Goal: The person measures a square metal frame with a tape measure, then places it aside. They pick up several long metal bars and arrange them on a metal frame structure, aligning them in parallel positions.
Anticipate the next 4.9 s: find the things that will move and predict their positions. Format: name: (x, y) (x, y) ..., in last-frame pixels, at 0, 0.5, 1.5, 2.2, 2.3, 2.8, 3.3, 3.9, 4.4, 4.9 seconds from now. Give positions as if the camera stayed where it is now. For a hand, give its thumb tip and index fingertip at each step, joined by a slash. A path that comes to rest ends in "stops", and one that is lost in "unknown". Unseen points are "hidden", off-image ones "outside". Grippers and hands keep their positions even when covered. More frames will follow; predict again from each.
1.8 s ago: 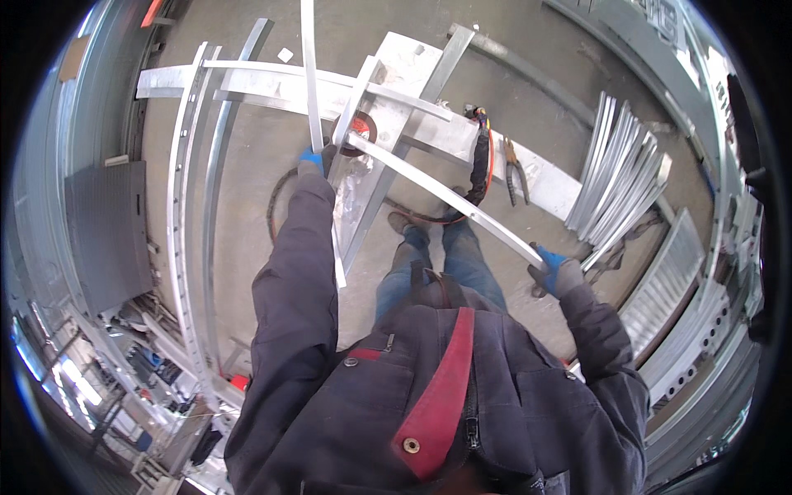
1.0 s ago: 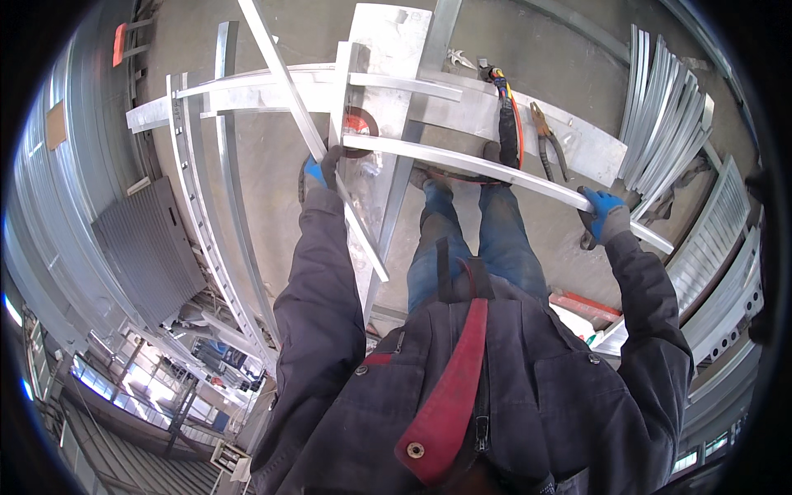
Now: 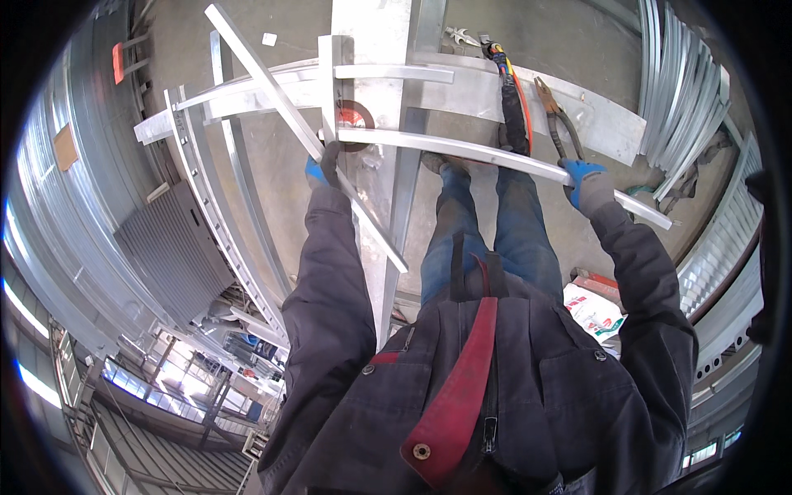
short silver square metal bar: (505, 158) (432, 144) (346, 128) (295, 131) (289, 131) (290, 128) (298, 125) stops
short silver square metal bar: (302, 132) (304, 129) (319, 121) (318, 120) (320, 120) (316, 119) (186, 328) (520, 226) (490, 222) (506, 202)
long metal rail with square holes: (329, 114) (318, 120) (283, 138) (274, 131) (271, 134) (296, 272) (296, 272) (296, 272) (314, 220) (305, 225)
left hand: (336, 143)/(327, 135) (339, 142)/(330, 142) (350, 140)/(338, 139) (347, 139)/(338, 142) (348, 139)/(338, 141) (348, 150)/(334, 158) (189, 321)/(191, 301) (401, 193)/(399, 192) (353, 180)/(337, 167) (355, 183)/(342, 167)
right hand: (567, 180)/(564, 166) (489, 161)/(486, 154) (470, 158)/(473, 136) (406, 151)/(418, 130) (424, 146)/(439, 128) (428, 144)/(427, 118) (327, 291)/(295, 236) (585, 268)/(586, 243) (545, 261)/(547, 234) (556, 235)/(558, 210)

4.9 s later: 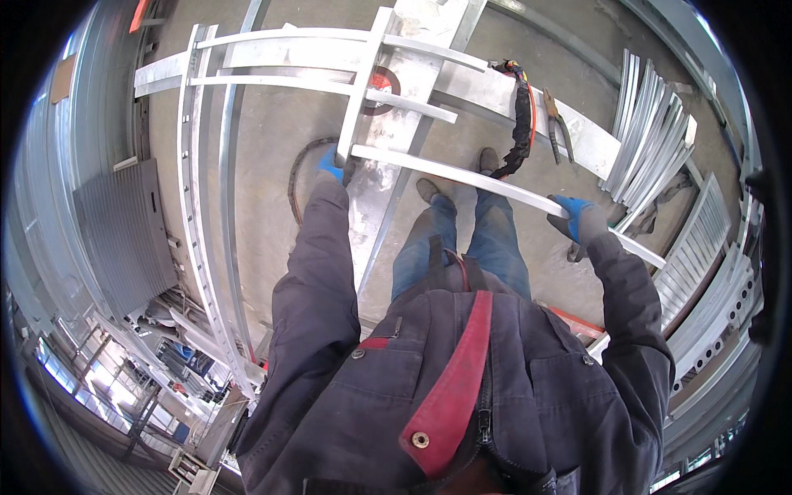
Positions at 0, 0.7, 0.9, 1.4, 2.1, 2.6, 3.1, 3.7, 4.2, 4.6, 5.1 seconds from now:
short silver square metal bar: (507, 189) (500, 201) (505, 199) (517, 194) (512, 193) (498, 207) (494, 209) (468, 211) (465, 204) (461, 198) (453, 174)
long metal rail with square holes: (346, 136) (356, 128) (357, 129) (354, 128) (354, 128) (358, 126) (352, 130) (346, 148) (333, 148) (329, 149) (323, 163)
left hand: (357, 160)/(345, 144) (350, 162)/(336, 143) (353, 160)/(336, 142) (348, 160)/(335, 147) (347, 161)/(333, 148) (352, 160)/(338, 144) (344, 169)/(330, 145) (348, 157)/(342, 147) (344, 151)/(340, 142) (330, 153)/(327, 146) (317, 162)/(317, 159)
right hand: (553, 219)/(554, 199) (539, 224)/(540, 209) (542, 221)/(543, 205) (551, 215)/(551, 195) (546, 212)/(545, 191) (531, 230)/(534, 212) (523, 229)/(524, 212) (520, 256)/(528, 250) (512, 256)/(521, 250) (512, 249)/(522, 244) (512, 234)/(521, 226)

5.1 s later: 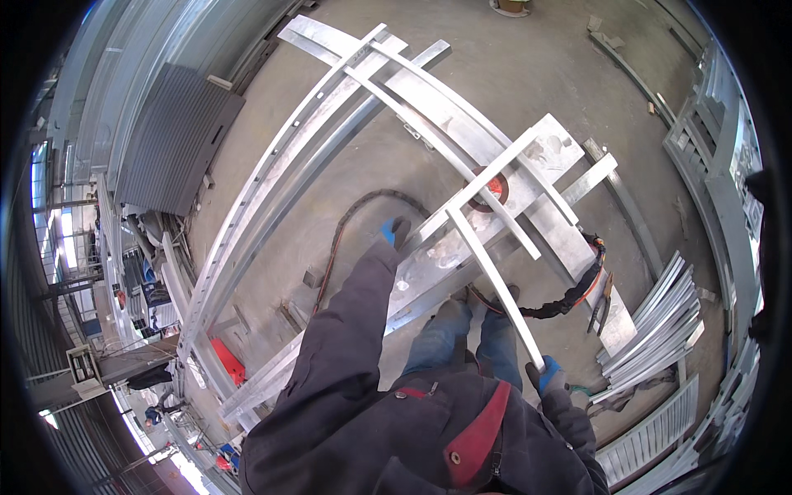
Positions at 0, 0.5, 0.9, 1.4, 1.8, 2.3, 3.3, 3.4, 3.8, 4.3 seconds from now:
short silver square metal bar: (507, 299) (493, 262) (514, 250) (510, 317) (492, 309) (519, 277) (547, 259) (548, 274) (516, 308) (516, 338)
long metal rail with square holes: (423, 231) (397, 251) (397, 251) (441, 217) (443, 209) (405, 247) (405, 247) (405, 247) (405, 247) (433, 212)
long metal rail with square holes: (245, 198) (245, 198) (245, 198) (245, 198) (245, 198) (245, 198) (299, 115) (301, 113) (292, 157) (292, 157)
left hand: (408, 222)/(406, 219) (379, 203)/(376, 202) (394, 207)/(394, 198) (442, 235)/(435, 210) (422, 223)/(421, 204) (354, 168)/(347, 160) (305, 124)/(298, 115) (305, 124)/(296, 113) (403, 216)/(408, 197) (427, 228)/(432, 205)
right hand: (527, 368)/(536, 365) (506, 339)/(515, 340) (517, 339)/(526, 333) (531, 384)/(542, 373) (519, 376)/(530, 359) (522, 354)/(530, 354) (528, 347)/(531, 345) (526, 353)/(530, 350) (528, 377)/(541, 361) (526, 366)/(537, 347)

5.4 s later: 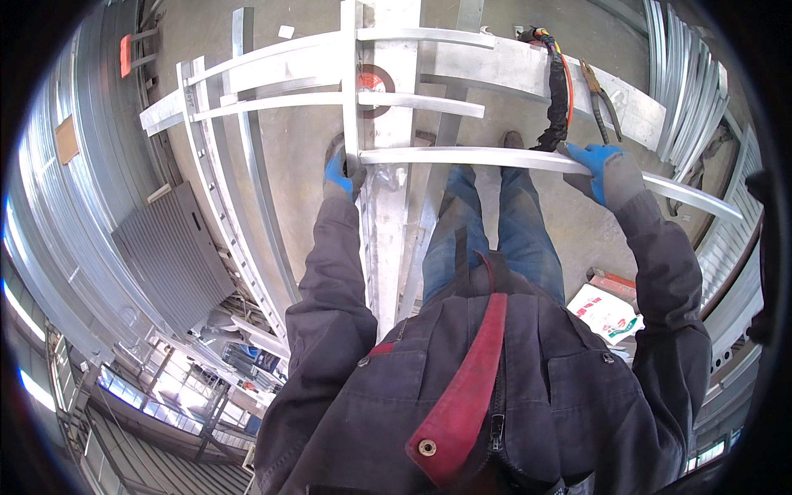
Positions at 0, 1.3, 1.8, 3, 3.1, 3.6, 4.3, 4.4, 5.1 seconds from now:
short silver square metal bar: (557, 162) (511, 187) (463, 170) (351, 157) (348, 156) (338, 156) (323, 156) stops
long metal rail with square holes: (351, 142) (349, 151) (355, 137) (353, 133) (353, 134) (350, 136) (338, 141) (339, 146) (441, 224)
left hand: (361, 172)/(353, 146) (365, 166)/(336, 153) (368, 176)/(341, 149) (372, 174)/(342, 150) (372, 175)/(341, 150) (371, 172)/(342, 149) (352, 156)/(331, 148) (343, 157)/(321, 155) (589, 246)/(591, 234)
right hand: (571, 178)/(567, 148) (538, 196)/(534, 188) (495, 180)/(495, 171) (463, 174)/(464, 159) (458, 171)/(460, 157) (486, 175)/(493, 164) (463, 188)/(469, 175) (492, 197)/(494, 173) (583, 292)/(591, 291)

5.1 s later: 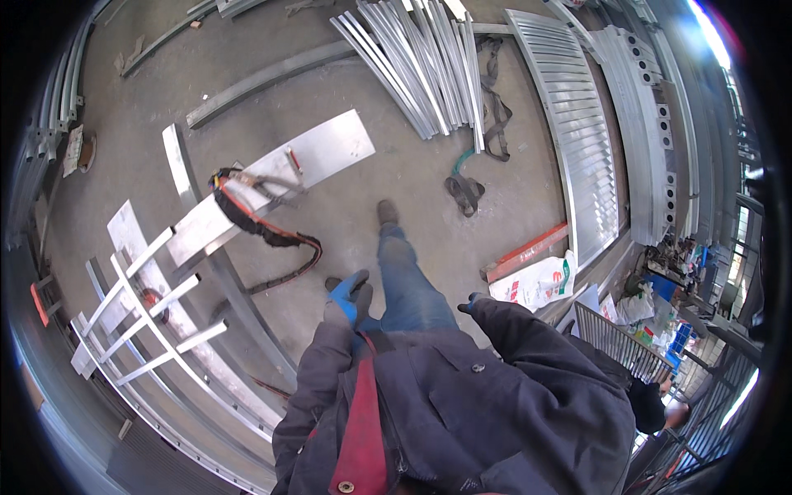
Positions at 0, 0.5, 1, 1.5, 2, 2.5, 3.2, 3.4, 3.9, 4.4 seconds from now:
bundle of silver metal bars: hidden (409, 85) (416, 105) (427, 78) (261, 365) (256, 478) (446, 107) (448, 92) (398, 85) (415, 86)
left hand: (367, 289)/(365, 276) (472, 213)/(465, 196) (493, 192)/(487, 179) (478, 200)/(470, 192) (329, 362)/(335, 320) (302, 470)/(269, 430) (456, 132)/(450, 129) (446, 108)/(442, 116) (402, 86)/(400, 90) (404, 82)/(408, 88)
right hand: (457, 306)/(470, 297) (431, 159)/(445, 144) (417, 131)/(430, 116) (477, 170)/(474, 162) (451, 347)/(429, 326) (381, 401)/(354, 372) (493, 231)/(495, 203) (484, 186)/(486, 171) (431, 99)/(439, 91) (414, 90)/(427, 89)

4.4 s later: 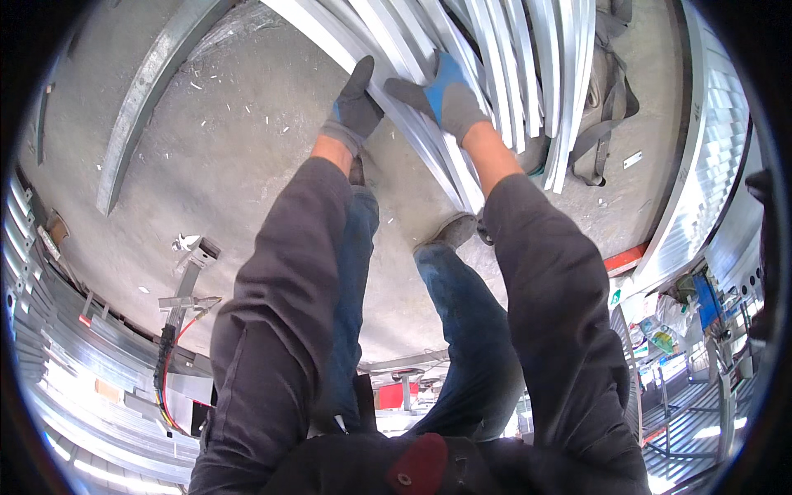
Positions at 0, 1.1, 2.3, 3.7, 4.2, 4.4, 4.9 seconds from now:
bundle of silver metal bars: (390, 74) hidden outside (324, 469) (321, 447) (321, 445) (321, 440)
left hand: (359, 58)/(383, 54) outside outside (326, 465)/(324, 458) (322, 449)/(321, 440) (325, 445)/(322, 436) (328, 439)/(327, 431)
right hand: (386, 89)/(438, 52) outside outside (334, 461)/(326, 452) (327, 445)/(323, 439) (323, 446)/(321, 440) (331, 441)/(322, 434)

